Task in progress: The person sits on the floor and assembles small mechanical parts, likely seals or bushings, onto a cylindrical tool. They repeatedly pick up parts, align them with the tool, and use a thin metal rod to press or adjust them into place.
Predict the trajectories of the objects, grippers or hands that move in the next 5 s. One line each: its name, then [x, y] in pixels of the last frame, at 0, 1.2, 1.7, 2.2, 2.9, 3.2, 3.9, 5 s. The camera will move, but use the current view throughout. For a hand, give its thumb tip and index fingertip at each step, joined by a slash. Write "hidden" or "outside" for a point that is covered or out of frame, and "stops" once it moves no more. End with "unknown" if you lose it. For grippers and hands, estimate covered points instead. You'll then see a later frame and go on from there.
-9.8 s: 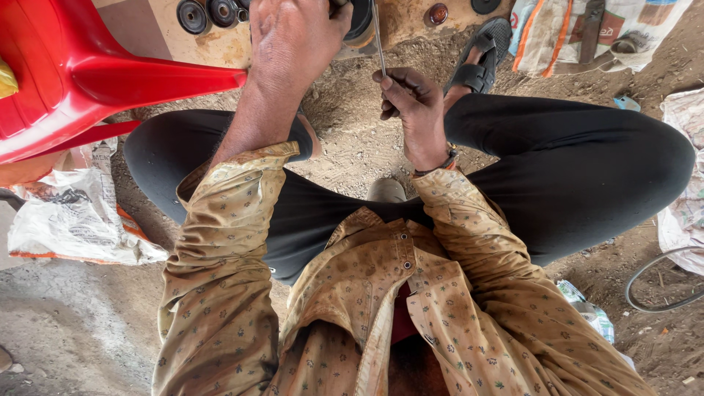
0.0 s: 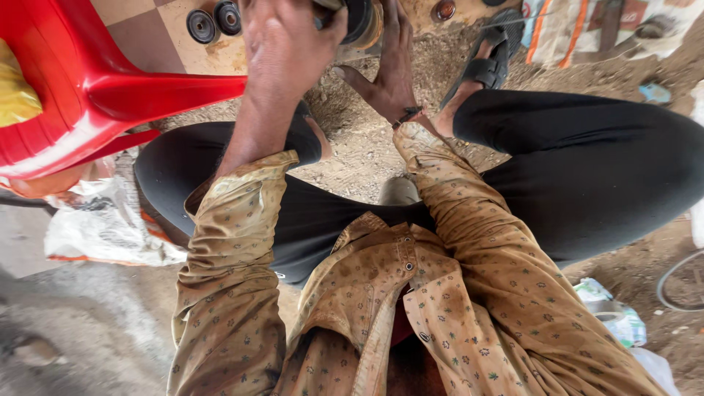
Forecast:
black and orange cylinder with long shaft: [361, 22] [301, 17] [296, 51] [307, 58] [301, 64] [304, 60] stops
left hand: [341, 10]/outside [235, 12]/outside [264, 46]/[232, 31] [262, 72]/[239, 58] [268, 79]/[248, 67] [270, 78]/[249, 66] [270, 79]/[246, 67] [264, 85]/[239, 69]

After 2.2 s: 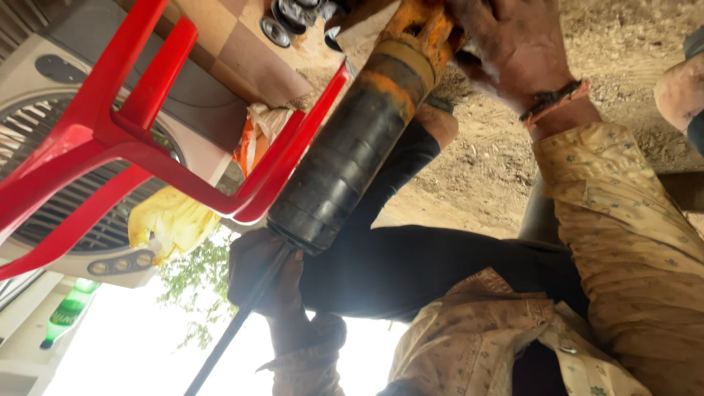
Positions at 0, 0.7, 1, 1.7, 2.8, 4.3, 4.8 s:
right hand: [454, 51]/outside [459, 55]/[458, 6] [457, 55]/outside [452, 55]/[450, 3] [453, 55]/[449, 1] [454, 55]/[453, 8] [455, 55]/[454, 8]

